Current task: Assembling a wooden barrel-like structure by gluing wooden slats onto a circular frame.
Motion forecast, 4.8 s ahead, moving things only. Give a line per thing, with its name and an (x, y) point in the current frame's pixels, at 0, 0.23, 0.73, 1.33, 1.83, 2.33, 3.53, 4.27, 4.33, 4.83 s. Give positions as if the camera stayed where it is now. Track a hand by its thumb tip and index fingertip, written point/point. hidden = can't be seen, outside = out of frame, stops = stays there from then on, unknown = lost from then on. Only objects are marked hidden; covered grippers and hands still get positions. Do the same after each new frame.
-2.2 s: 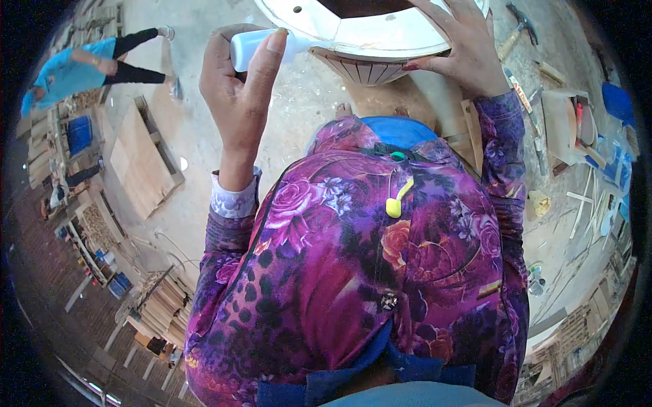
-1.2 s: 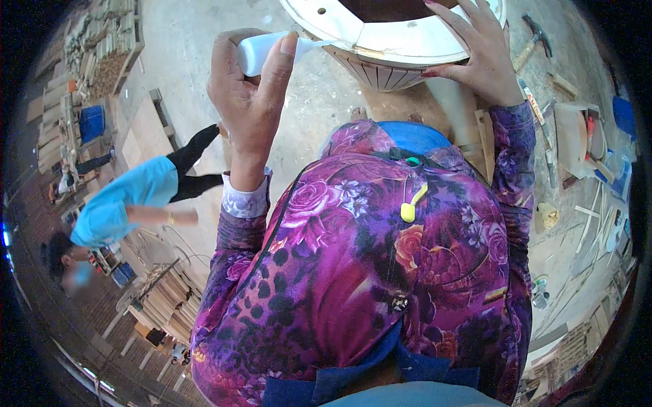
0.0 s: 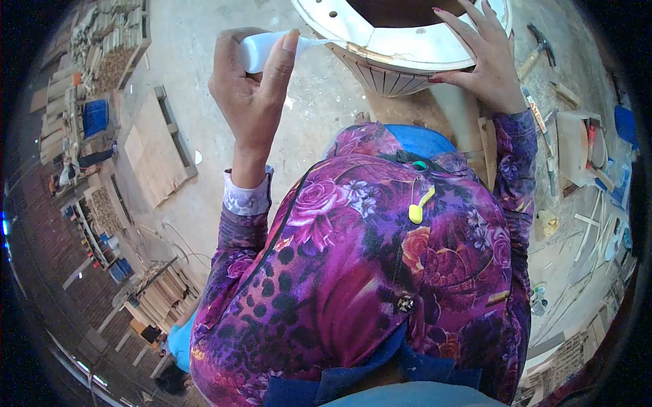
white plastic glue bottle: (270, 51) (267, 49) (297, 43) (299, 47) (313, 54) (270, 50) (256, 8) (231, 15) (233, 16) outside
slatted wooden barrel with white rim: (400, 31) (401, 30) (402, 28) hidden hidden (408, 2) (399, 10) (383, 16) (383, 17) (408, 7)
left hand: (299, 39)/(268, 36) (295, 36)/(265, 34) (332, 39)/(293, 27) (333, 42)/(296, 32) (347, 48)/(313, 39) (283, 40)/(269, 42) (243, 17)/outside (218, 22)/(256, 0) (220, 27)/(259, 4) outside

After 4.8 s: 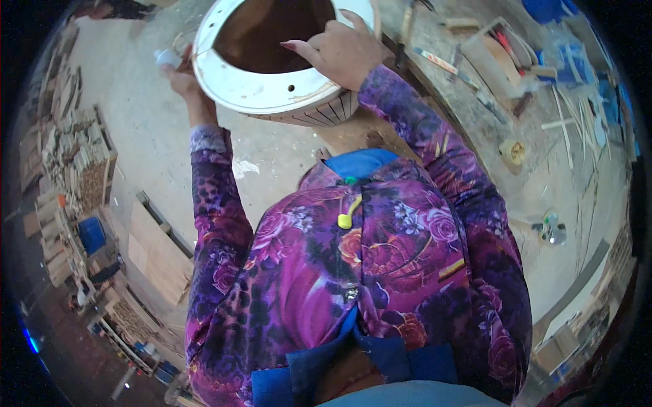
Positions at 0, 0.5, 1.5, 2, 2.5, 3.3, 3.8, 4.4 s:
white plastic glue bottle: (168, 59) (144, 82) (212, 52) (243, 49) (237, 49) (206, 61) hidden hidden
slatted wooden barrel with white rim: (285, 46) (270, 45) (275, 74) stops
left hand: (158, 70)/(194, 43) (138, 95)/(150, 72) (206, 65)/(221, 45) (234, 57)/(245, 47) (234, 57)/(237, 48) (198, 61)/(207, 43) (196, 59)/(203, 42) (198, 56)/(200, 38)
right hand: (287, 50)/(315, 56) outside (450, 14)/outside (488, 66)/(489, 61) (499, 74)/(505, 72) (335, 74)/(331, 68) (344, 97)/(330, 78) (343, 99)/(327, 79)

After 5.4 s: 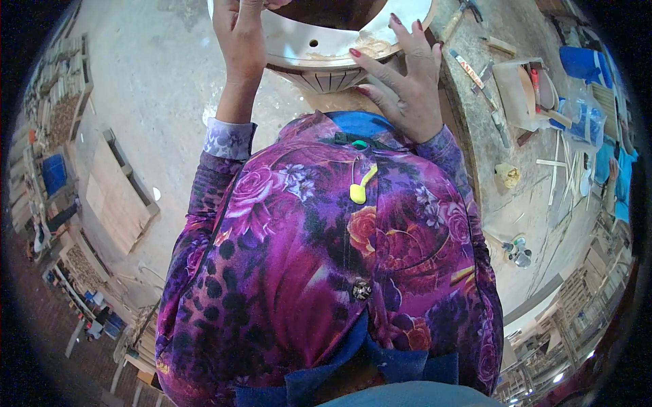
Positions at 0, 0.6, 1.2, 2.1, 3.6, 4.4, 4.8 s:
right hand: (362, 86)/(351, 60) (360, 88)/(358, 47) (388, 72)/(397, 32) (400, 68)/(397, 40) unknown

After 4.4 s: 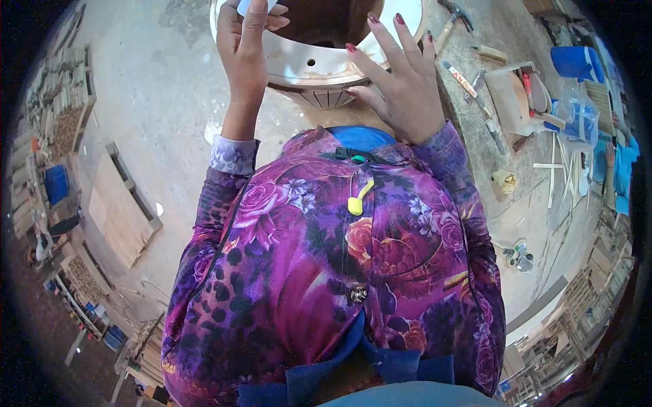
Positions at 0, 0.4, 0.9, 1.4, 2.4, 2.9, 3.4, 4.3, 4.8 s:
white plastic glue bottle: (255, 6) (253, 6) (252, 8) (250, 13) (250, 11) hidden hidden (286, 60) (297, 65)
left hand: (249, 1)/outside (253, 1)/outside (254, 1)/outside (256, 2)/outside outside (254, 0)/outside (241, 4)/outside (295, 53)/(284, 39) (314, 63)/(295, 45)

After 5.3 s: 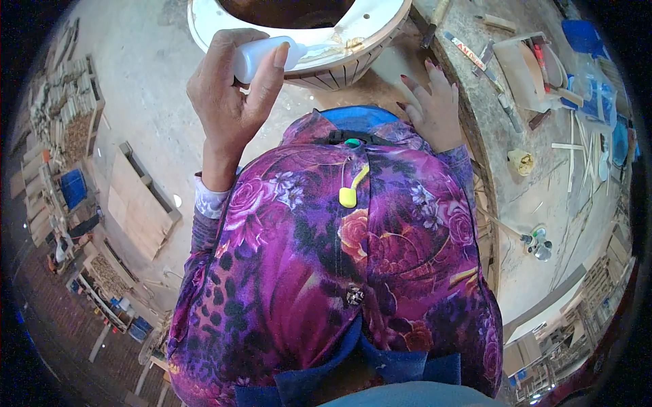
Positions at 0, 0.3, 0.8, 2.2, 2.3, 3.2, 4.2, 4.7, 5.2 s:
white plastic glue bottle: (266, 58) (267, 61) (263, 64) (266, 51) (263, 48) (258, 44) (271, 56) (212, 49) (170, 34)
left hand: (285, 50)/(263, 39) (289, 53)/(264, 40) (285, 57)/(260, 44) (294, 42)/(266, 32) (294, 40)/(266, 31) (279, 35)/(255, 24) (299, 49)/(273, 35) (191, 47)/(204, 40) (179, 40)/(172, 26)
right hand: (408, 107)/(405, 77) (409, 107)/(403, 77) (408, 105)/(402, 77) (409, 105)/(406, 75) (412, 106)/(407, 77) (410, 108)/(406, 79) (409, 107)/(405, 78) (408, 108)/(405, 78) (420, 71)/(422, 53)

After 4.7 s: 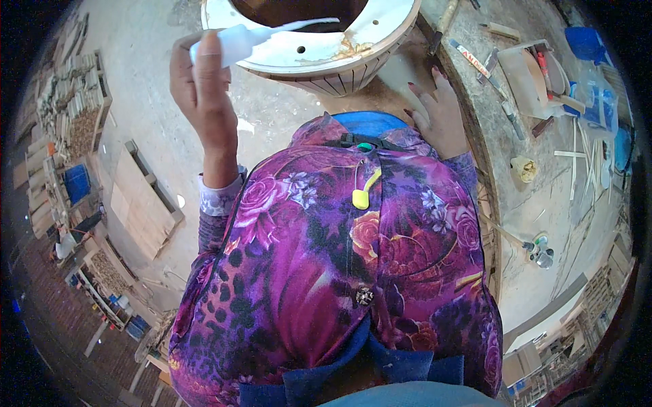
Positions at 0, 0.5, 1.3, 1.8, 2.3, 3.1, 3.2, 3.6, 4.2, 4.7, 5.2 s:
white plastic glue bottle: (226, 47) (185, 31) (200, 44) (165, 21) (154, 23) (174, 39) (177, 20) outside (301, 26) (302, 29) (312, 30)
slatted wooden barrel with white rim: (311, 31) (311, 31) outside (296, 20) (294, 28) (313, 26) (316, 23) (322, 15) stops
left hand: (206, 43)/(219, 38) (193, 37)/(186, 23) (204, 39)/(204, 32) (160, 23)/(182, 3) (137, 35)/(172, 9) (162, 43)/(175, 30) (171, 19)/(180, 11) (194, 2)/outside (320, 36)/(302, 11) (316, 42)/(298, 18) (331, 44)/(306, 16)
right hand: (413, 114)/(411, 85) (427, 78)/(428, 60) outside (415, 39)/(408, 13) outside outside outside outside (534, 100)/(534, 99) (528, 92)/(528, 90) (523, 69)/(523, 62)

